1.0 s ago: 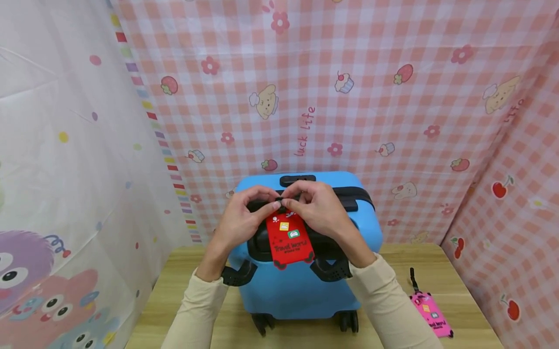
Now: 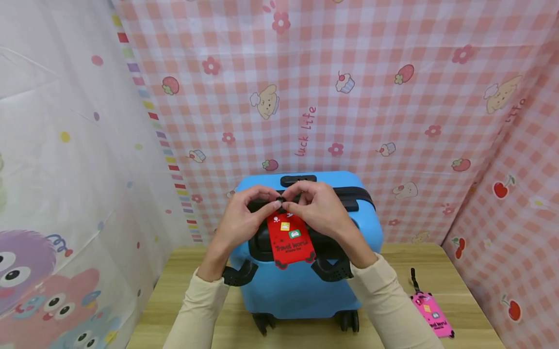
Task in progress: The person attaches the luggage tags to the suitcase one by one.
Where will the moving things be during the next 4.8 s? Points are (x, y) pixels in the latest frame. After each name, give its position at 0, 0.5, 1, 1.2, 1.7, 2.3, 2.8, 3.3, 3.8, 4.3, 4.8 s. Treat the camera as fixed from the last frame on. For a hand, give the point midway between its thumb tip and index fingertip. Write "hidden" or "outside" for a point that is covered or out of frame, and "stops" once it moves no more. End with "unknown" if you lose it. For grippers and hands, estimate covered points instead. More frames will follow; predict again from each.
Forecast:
left hand: (279, 199) (280, 199) (280, 198) (280, 198) (279, 196) (264, 199) (263, 203) stops

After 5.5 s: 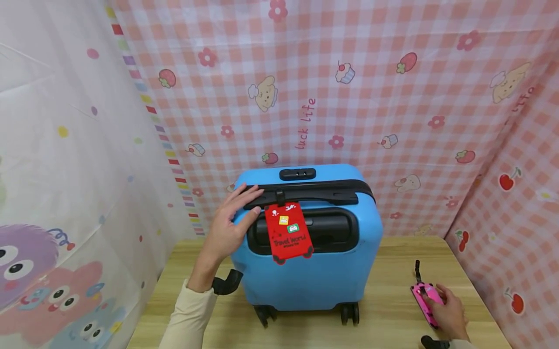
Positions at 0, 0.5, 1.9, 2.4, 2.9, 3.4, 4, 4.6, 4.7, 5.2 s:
pink luggage tag: (431, 305) (428, 305) (420, 313) (422, 314) (414, 298) (408, 286) (398, 268) (394, 257) (392, 257) (383, 260)
right hand: (423, 284) (421, 285) (405, 287) (409, 285) (404, 269) (400, 256) (400, 237) (403, 222) (404, 221) (402, 217)

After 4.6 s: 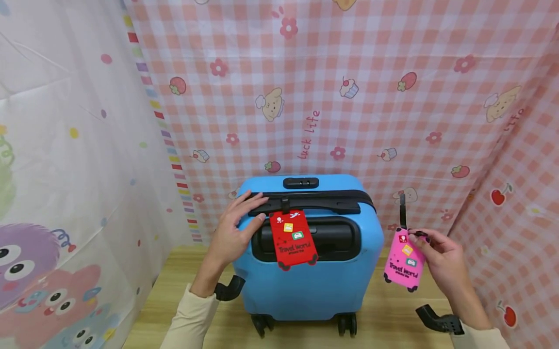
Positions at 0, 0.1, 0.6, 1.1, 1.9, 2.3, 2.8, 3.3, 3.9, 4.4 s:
pink luggage tag: (405, 260) (406, 259) (407, 259) (387, 269) (364, 286) (359, 280) (348, 268) (348, 254) (341, 251) (339, 257)
right hand: (402, 232) (403, 230) (402, 227) (378, 232) (349, 244) (347, 241) (338, 230) (336, 220) stops

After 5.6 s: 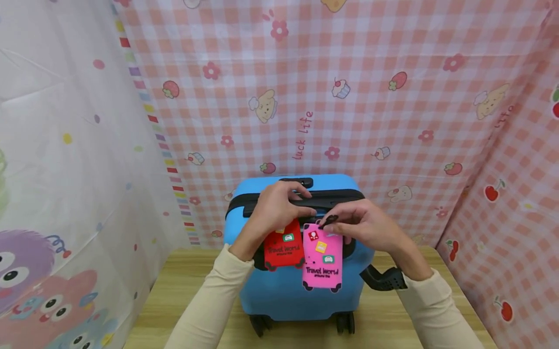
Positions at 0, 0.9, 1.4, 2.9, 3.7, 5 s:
pink luggage tag: (322, 257) (323, 254) (328, 249) (321, 239) stops
left hand: (311, 203) (309, 196) (307, 193) (306, 186) (307, 189) (307, 193)
right hand: (323, 224) (318, 221) (319, 216) (311, 208) (310, 203) (314, 195)

